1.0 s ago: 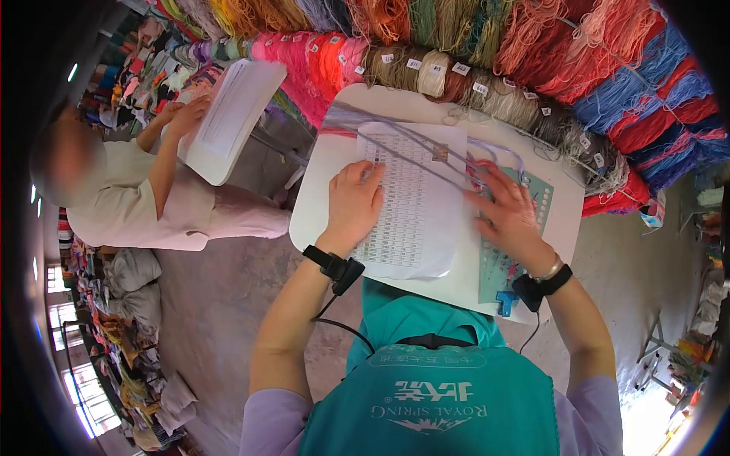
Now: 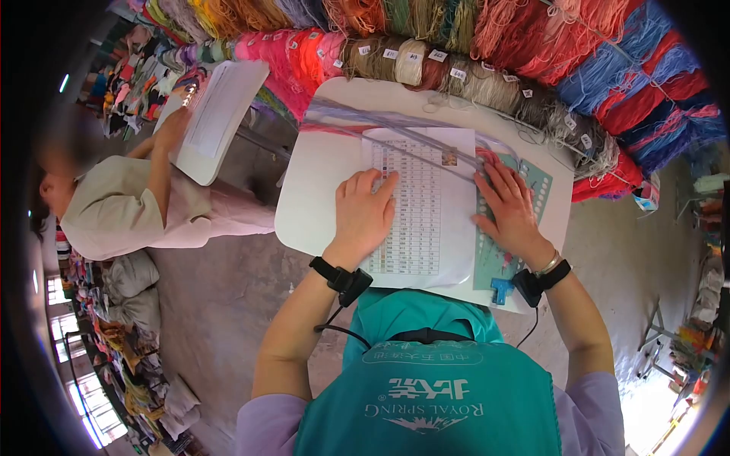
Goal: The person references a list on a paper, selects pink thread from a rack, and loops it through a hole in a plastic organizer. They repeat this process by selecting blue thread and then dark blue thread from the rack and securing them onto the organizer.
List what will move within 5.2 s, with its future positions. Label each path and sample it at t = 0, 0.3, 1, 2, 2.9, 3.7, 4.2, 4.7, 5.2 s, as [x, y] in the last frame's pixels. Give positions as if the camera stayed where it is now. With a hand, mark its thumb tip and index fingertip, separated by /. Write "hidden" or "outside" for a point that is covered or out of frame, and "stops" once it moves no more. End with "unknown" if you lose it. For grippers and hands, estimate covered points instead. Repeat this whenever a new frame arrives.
left hand: [390, 203]/[395, 175] [392, 205]/[399, 178] [397, 206]/[412, 180] [400, 211]/[413, 182] [401, 213]/[414, 184] [399, 213]/[413, 184] [399, 213]/[413, 183] [398, 213]/[413, 183] [401, 207]/[418, 180]

